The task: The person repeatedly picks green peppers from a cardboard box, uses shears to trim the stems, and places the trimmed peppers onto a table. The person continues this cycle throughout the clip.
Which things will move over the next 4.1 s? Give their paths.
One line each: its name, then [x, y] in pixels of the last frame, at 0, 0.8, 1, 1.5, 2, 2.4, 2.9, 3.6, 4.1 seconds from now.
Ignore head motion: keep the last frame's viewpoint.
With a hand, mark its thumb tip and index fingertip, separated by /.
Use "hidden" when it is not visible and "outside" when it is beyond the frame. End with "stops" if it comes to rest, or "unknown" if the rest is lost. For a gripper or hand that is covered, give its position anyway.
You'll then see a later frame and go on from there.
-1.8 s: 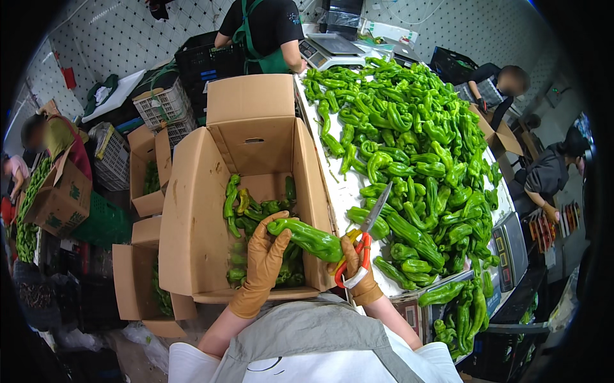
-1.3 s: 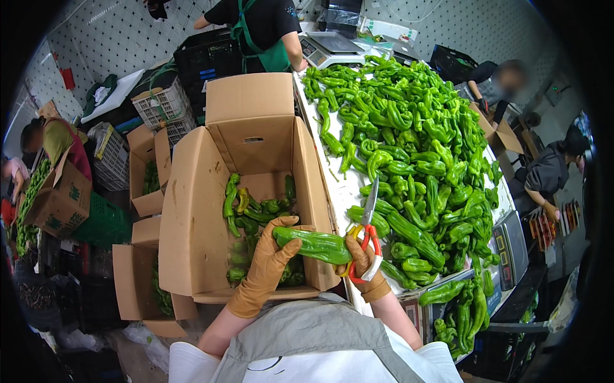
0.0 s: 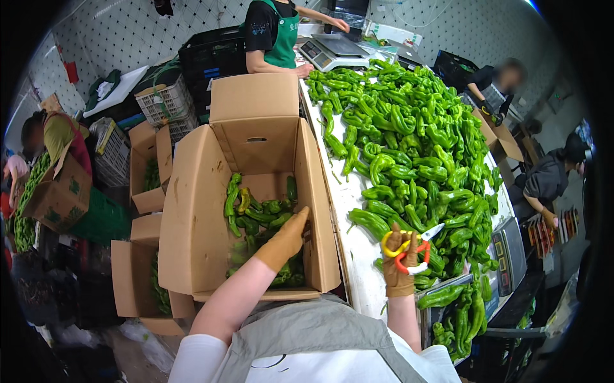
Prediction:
shears with red and yellow handles: [414, 243] [391, 244] [395, 241] [397, 244] [390, 242] [388, 245] [390, 247] [398, 249] [391, 247]
left hand: [311, 214]/[309, 209] [327, 242]/[321, 225] [287, 224]/[309, 220] [300, 224]/[314, 224] [296, 243]/[321, 243] [311, 240]/[324, 247] [315, 292]/[318, 270] [254, 233]/[254, 227] [205, 260]/[200, 255]
right hand: [419, 236]/[407, 234] [385, 236]/[378, 238] [383, 236]/[377, 237] [376, 245]/[375, 244] [364, 247]/[367, 247] [365, 249]/[368, 247] [366, 252]/[370, 250] [374, 252]/[377, 252] [368, 253]/[372, 253]

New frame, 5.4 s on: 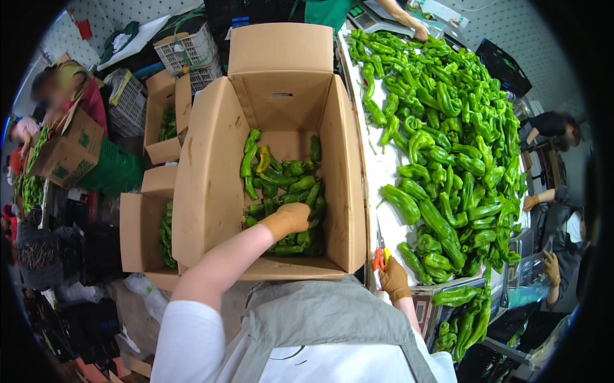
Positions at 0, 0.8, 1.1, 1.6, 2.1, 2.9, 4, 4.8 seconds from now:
shears with red and yellow handles: [381, 252] [386, 245] [368, 253] [372, 249] [405, 223] [405, 229] [438, 227] [378, 230]
long tapered green pepper: hidden [321, 205] [307, 209] [303, 211] [343, 223] [335, 232] hidden hidden
left hand: [308, 226]/[302, 217] [320, 201]/[330, 198] [298, 202]/[314, 201] [296, 205]/[305, 205] [347, 227]/[345, 208] [343, 232]/[340, 201] [302, 191]/[298, 189] [328, 209]/[335, 196]
right hand: [374, 265]/[387, 262] [370, 259]/[381, 259] [355, 263]/[380, 251] [361, 263]/[385, 251] [375, 230]/[378, 230] [377, 246]/[377, 236] [440, 229]/[421, 227] [365, 248]/[384, 233]

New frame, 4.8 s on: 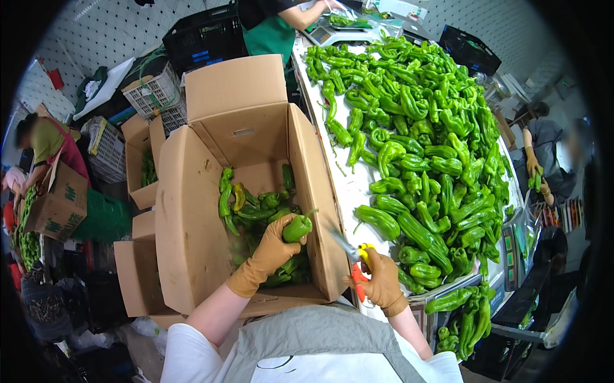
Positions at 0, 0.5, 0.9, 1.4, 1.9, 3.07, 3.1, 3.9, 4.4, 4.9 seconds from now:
shears with red and yellow handles: [354, 256] [342, 272] [340, 276] [365, 256] [376, 251] [393, 253] [393, 253] [391, 256] [355, 256] [344, 261]
small curved green pepper: [296, 228] [277, 253] [276, 255] [303, 279] [304, 263] [250, 179] [250, 179] [250, 179] hidden hidden
short plump green pepper: hidden hidden hidden hidden hidden hidden hidden [274, 241] [288, 214] [278, 243]
left hand: [300, 244]/[305, 231] [274, 254]/[278, 243] [288, 269]/[284, 250] [321, 295]/[313, 273] [303, 263]/[296, 245] [294, 269]/[287, 265] [292, 268]/[284, 265] [277, 252]/[268, 237] [290, 231]/[276, 202] [280, 258]/[270, 233]
right hand: [343, 276]/[362, 257] [338, 291]/[359, 270] [335, 293]/[352, 278] [333, 271]/[345, 266] [354, 259]/[347, 263] [369, 259]/[371, 263] [371, 259]/[373, 262] [369, 262]/[374, 267] [342, 275]/[365, 258] [338, 275]/[361, 257]

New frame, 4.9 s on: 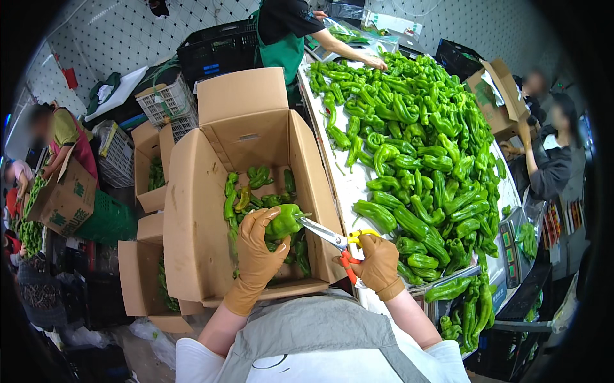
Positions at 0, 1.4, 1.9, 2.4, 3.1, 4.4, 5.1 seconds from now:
shears with red and yellow handles: [343, 244] [367, 227] [363, 232] [353, 234] stops
short plump green pepper: [283, 221] [318, 246] [315, 246] [319, 252] [318, 248] [328, 258] [326, 259]
left hand: [284, 237]/[276, 210] [314, 250]/[312, 226] [308, 240]/[310, 227] [321, 254]/[311, 228] [319, 243]/[313, 226] [316, 241]/[321, 238] [314, 242]/[320, 239]
right hand: [338, 257]/[359, 241] [345, 235]/[344, 239] [327, 255]/[340, 241] [331, 240]/[335, 247] [326, 247]/[337, 245] [337, 248]/[338, 249] [340, 244]/[338, 249]

